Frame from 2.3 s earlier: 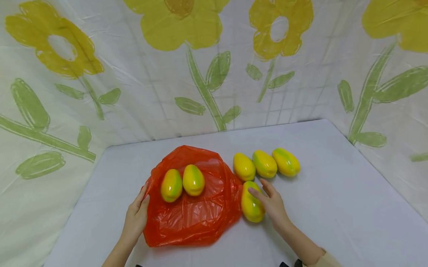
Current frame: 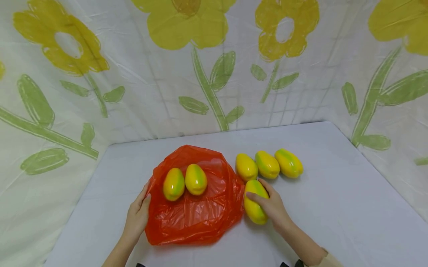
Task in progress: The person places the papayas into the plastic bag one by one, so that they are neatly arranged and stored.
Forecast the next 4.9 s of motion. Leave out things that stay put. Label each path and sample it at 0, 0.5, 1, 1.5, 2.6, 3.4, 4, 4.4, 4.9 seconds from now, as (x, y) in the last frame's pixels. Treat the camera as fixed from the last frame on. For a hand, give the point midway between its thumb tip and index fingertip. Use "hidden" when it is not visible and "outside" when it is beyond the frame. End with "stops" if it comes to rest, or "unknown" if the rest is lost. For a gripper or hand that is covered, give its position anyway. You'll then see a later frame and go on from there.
yellow-green papaya: (256, 202) (250, 198) (237, 196) (222, 188) (211, 174) (217, 175) stops
right hand: (251, 186) (244, 180) (230, 178) (213, 172) (204, 161) (210, 163) stops

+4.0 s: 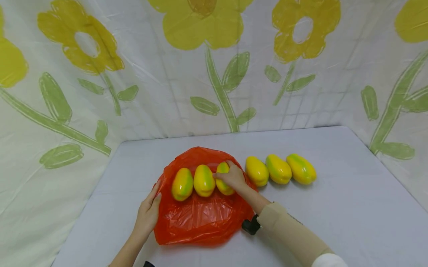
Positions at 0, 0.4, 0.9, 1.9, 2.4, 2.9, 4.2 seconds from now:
right hand: (218, 167) (217, 166) (218, 165) (219, 172) (222, 184) (227, 195) (286, 194)

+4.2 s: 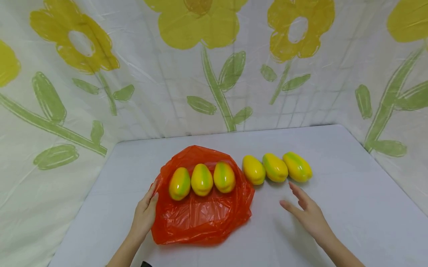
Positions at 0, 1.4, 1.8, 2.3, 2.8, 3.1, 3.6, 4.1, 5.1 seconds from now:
yellow-green papaya: (298, 167) (298, 167) (297, 167) (297, 167) (298, 168) (304, 165) (292, 162) (258, 172) (225, 195)

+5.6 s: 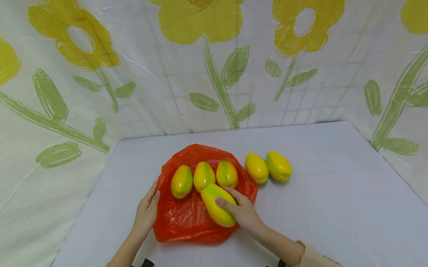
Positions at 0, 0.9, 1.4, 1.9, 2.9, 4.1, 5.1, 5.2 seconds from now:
yellow-green papaya: (219, 205) (205, 218) (194, 217) (189, 217) (182, 217) (176, 213) stops
right hand: (216, 192) (200, 204) (191, 201) (188, 202) (181, 204) (174, 201) (184, 201) (185, 200)

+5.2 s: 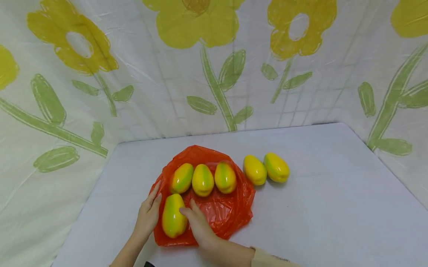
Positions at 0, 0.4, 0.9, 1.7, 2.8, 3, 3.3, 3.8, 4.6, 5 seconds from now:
right hand: (183, 202) (189, 197) (209, 198) (247, 183) (270, 169) (274, 165) (281, 157) (277, 155) (276, 158) (276, 159)

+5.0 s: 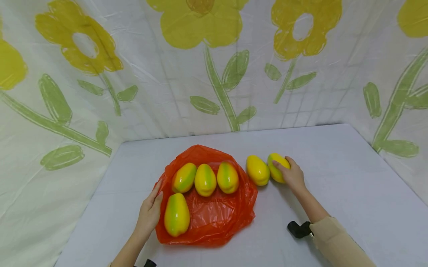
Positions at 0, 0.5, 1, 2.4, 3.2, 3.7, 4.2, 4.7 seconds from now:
yellow-green papaya: (279, 168) (282, 168) (283, 169) (278, 167) (263, 176) (250, 189) (238, 199) (225, 210)
right hand: (279, 160) (282, 160) (284, 159) (278, 156) (263, 165) (246, 178) (234, 187) (219, 197)

